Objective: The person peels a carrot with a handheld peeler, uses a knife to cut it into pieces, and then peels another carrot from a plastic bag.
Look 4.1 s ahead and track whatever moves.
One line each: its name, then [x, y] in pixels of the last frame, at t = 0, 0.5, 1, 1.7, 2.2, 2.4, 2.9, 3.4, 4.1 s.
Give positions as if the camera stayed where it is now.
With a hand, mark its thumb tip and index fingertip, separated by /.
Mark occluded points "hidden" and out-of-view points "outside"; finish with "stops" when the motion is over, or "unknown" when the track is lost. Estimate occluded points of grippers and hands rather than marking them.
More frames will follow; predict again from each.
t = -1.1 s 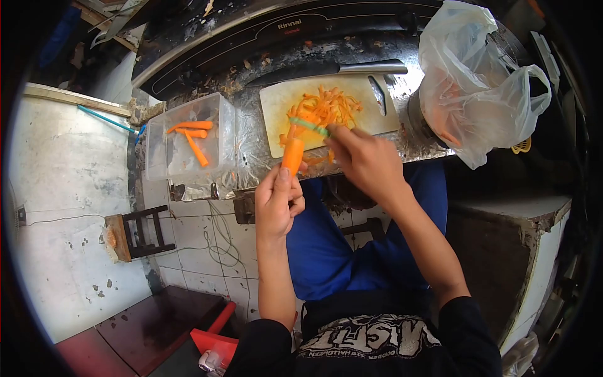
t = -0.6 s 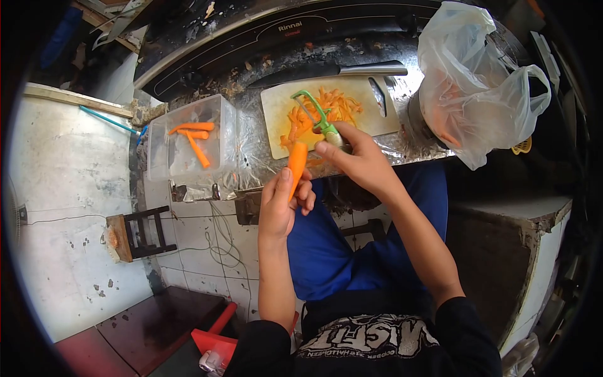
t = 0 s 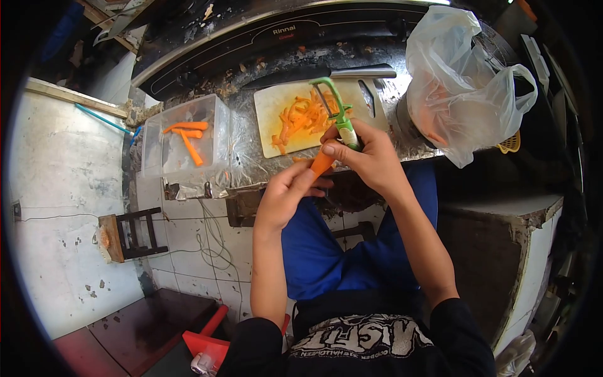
peeled orange carrot: [322, 162] [353, 155] [362, 163] [274, 167] [253, 188] [251, 193] [264, 163] [298, 157] [295, 163]
green vegetable peeler: [341, 121] [394, 113] [395, 120] [383, 158] [328, 105] [299, 115] [326, 147] [325, 137] [326, 143]
pile of carrot peels: [304, 117] [304, 117] [304, 117] [304, 117] [304, 117] [296, 130] [311, 146] [323, 153] [325, 159]
left hand: [310, 170]/[318, 158] [304, 167]/[312, 148] [349, 172]/[346, 147] [284, 176]/[274, 157] [268, 179]/[266, 176] [265, 182]/[264, 181] [269, 158]/[259, 147] [302, 160]/[294, 141] [299, 166]/[290, 148]
right hand: [325, 146]/[329, 137] [367, 135]/[368, 130] [371, 147]/[371, 140] [387, 177]/[393, 151] [338, 113]/[328, 96] [310, 116]/[283, 104] [332, 151]/[316, 136] [336, 144]/[323, 125] [339, 144]/[322, 124]

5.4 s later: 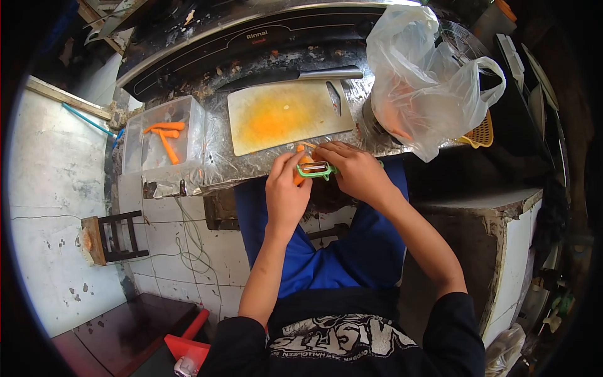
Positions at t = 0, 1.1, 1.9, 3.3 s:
peeled orange carrot: [301, 171] [310, 166] [265, 171] [296, 183]
green vegetable peeler: [324, 170] [360, 152] [318, 188] [332, 170]
left hand: [305, 175]/[302, 150] [316, 168]/[316, 147] [278, 170]/[274, 160] [305, 180]/[299, 171]
right hand: [336, 167]/[322, 151] [366, 157]/[354, 137] [328, 181]/[313, 163] [340, 172]/[333, 157]

